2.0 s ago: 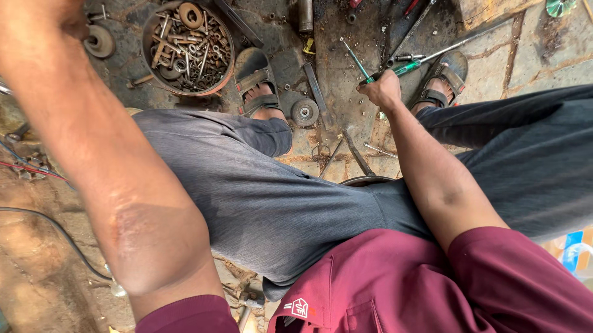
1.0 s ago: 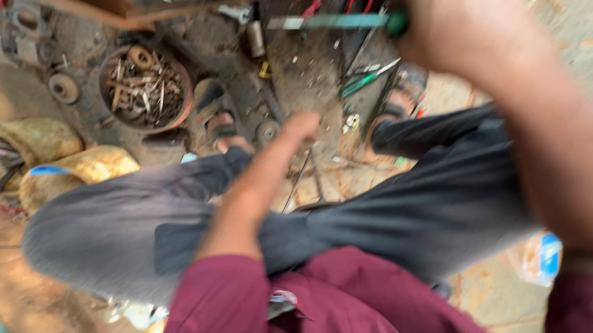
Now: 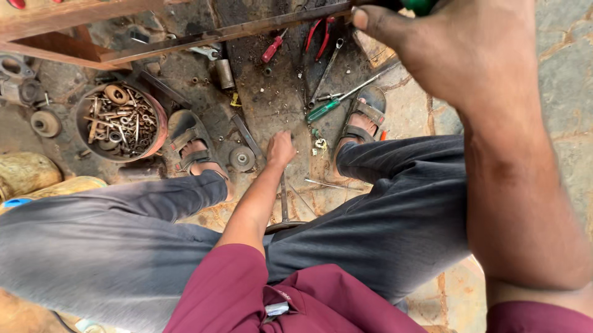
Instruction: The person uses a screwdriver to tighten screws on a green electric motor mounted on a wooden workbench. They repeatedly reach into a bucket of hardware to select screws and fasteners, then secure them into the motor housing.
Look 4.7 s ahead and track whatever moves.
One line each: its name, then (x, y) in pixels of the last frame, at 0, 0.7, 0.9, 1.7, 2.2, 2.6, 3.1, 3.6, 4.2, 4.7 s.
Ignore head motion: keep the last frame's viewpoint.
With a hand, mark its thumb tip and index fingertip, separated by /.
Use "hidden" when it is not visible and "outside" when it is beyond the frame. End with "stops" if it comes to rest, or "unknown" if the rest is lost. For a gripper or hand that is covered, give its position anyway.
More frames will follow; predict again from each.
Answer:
large green-handled flat screwdriver: (417, 6) outside outside (313, 43) (300, 79) (215, 20) (205, 67) (180, 76) (238, 57) outside
small metal screw: (354, 9) (367, 7) (350, 6) (294, 54) hidden hidden hidden hidden hidden hidden
left hand: (288, 142)/(289, 137) (289, 134)/(287, 135) (311, 82)/(315, 78) (285, 65)/(284, 38) (268, 83)/(287, 72) (190, 58)/(206, 57) outside outside outside outside
right hand: (370, 30)/(376, 9) (377, 17)/outside (356, 19)/outside (306, 86)/(325, 52) (284, 105)/(297, 70) (208, 101)/(217, 60) (228, 121)/(227, 68) (205, 124)/(195, 67) (220, 97)/(237, 95) outside

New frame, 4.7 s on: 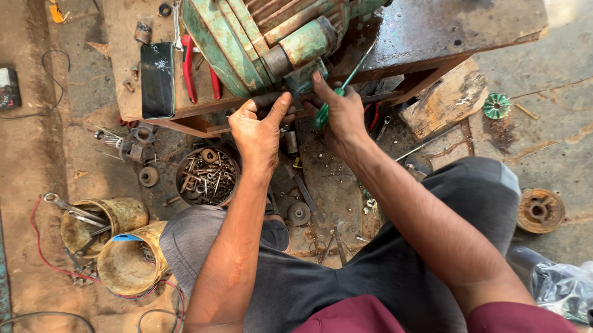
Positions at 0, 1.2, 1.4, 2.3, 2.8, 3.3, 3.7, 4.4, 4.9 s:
large green-handled flat screwdriver: (345, 85) (347, 73) (352, 76) (328, 130) (326, 126) (324, 127) (323, 127) (322, 140) (328, 132)
left hand: (287, 95)/(284, 94) (291, 83)/(288, 76) (292, 85)/(282, 100) (284, 85)/(305, 84) (287, 84)/(304, 83) (289, 87)/(306, 83) (289, 85)/(307, 82) (287, 78)/(305, 74) (277, 80)/(301, 72)
right hand: (318, 77)/(327, 82) (310, 71)/(325, 72) (319, 74)/(334, 76) (332, 156)/(337, 131) (332, 154)/(336, 130) (331, 155)/(334, 133) (331, 155)/(333, 134) (329, 149)/(324, 143) (334, 152)/(339, 159)

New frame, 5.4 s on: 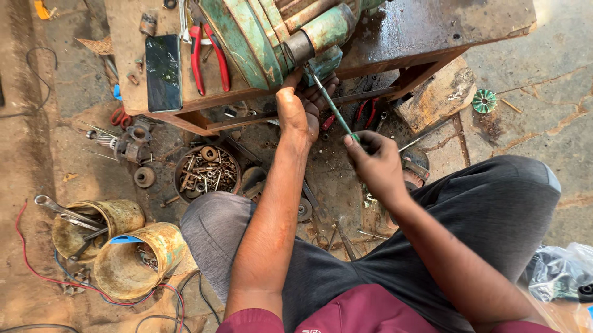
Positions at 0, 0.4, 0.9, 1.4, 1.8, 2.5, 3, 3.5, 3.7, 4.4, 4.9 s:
large green-handled flat screwdriver: (342, 122) (344, 119) (346, 119) (344, 118) (348, 120) (345, 122) (349, 116) (350, 116) (350, 117) (344, 112) (355, 117)
left hand: (294, 73)/(315, 63) (294, 72)/(315, 64) (336, 96)/(348, 94) (337, 98)/(346, 94) (338, 98)/(345, 93) (341, 97)/(343, 99) (341, 97)/(346, 96) (329, 99)/(324, 95) (381, 144)/(385, 133) (363, 154)/(365, 154) (382, 158)/(388, 147)
right hand: (351, 136)/(348, 143) (356, 124)/(358, 147) (350, 130)/(351, 146) (351, 131)/(353, 146) (352, 132)/(361, 142) (354, 123)/(358, 149) (355, 121)/(355, 149) (409, 122)/(409, 107) (414, 135)/(412, 110) (438, 113)/(403, 113) (433, 113)/(406, 114)

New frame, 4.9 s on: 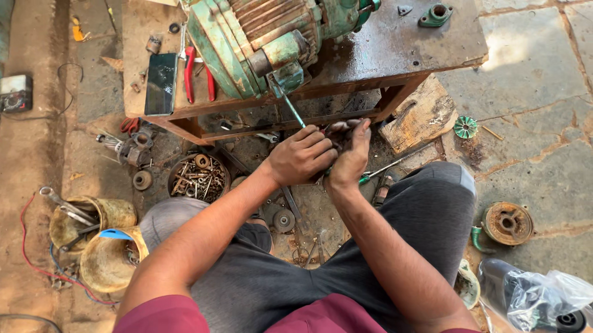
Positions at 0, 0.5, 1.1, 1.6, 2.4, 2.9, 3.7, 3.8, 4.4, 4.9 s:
large green-handled flat screwdriver: (302, 124) (291, 123) (181, 74) (199, 96) (192, 76) (232, 126) (300, 136) (299, 131) stops
green electric motor: (273, 30) (273, 30) (273, 30) (263, 27) (254, 11) (238, 26) stops
left hand: (326, 163)/(331, 153) (324, 162)/(323, 158) (209, 60)/(198, 62) (218, 65)/(200, 50) (214, 67)/(188, 53) (268, 133)/(263, 123) (294, 118)/(300, 106) stops
right hand: (370, 124)/(349, 125) (351, 122)/(336, 124) (296, 68)/(298, 90) (278, 64)/(275, 74) (279, 67)/(281, 75) (286, 100)/(303, 136) (316, 168)/(320, 182) (316, 163)/(318, 176) (310, 149)/(307, 161) (305, 132)/(301, 150)

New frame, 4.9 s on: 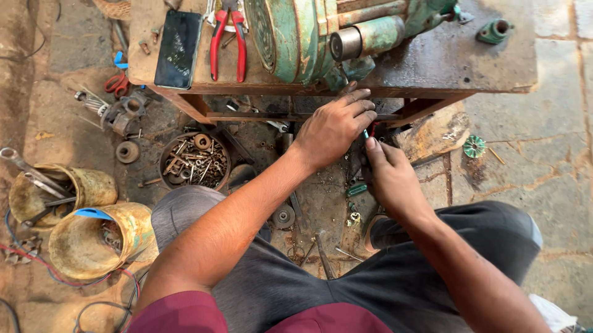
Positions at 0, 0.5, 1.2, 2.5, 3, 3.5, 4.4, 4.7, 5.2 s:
large green-handled flat screwdriver: (365, 134) (360, 127) (355, 120) (363, 116) (362, 137) (361, 131) (360, 128) (360, 123) (352, 129)
left hand: (362, 123)/(373, 111) (359, 96)/(358, 112) (343, 84)/(358, 99) (365, 88)/(361, 89) (362, 100)/(364, 101) (360, 97)/(361, 95) (358, 94)/(359, 90) (356, 95)/(357, 96) (353, 94)/(357, 95)
right hand: (373, 141)/(362, 159) (373, 134)/(363, 151) (354, 143)/(361, 146) (359, 143)/(360, 147) (375, 145)/(353, 152) (380, 142)/(354, 152) (362, 145)/(356, 147) (363, 143)/(369, 136) (360, 148)/(354, 154)

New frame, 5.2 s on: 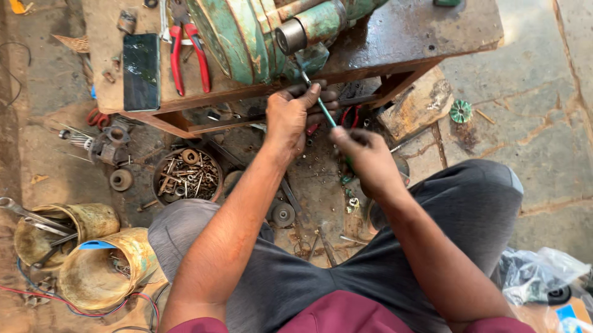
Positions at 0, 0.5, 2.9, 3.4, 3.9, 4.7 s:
large green-handled flat screwdriver: (328, 117) (330, 117) hidden hidden hidden (300, 161)

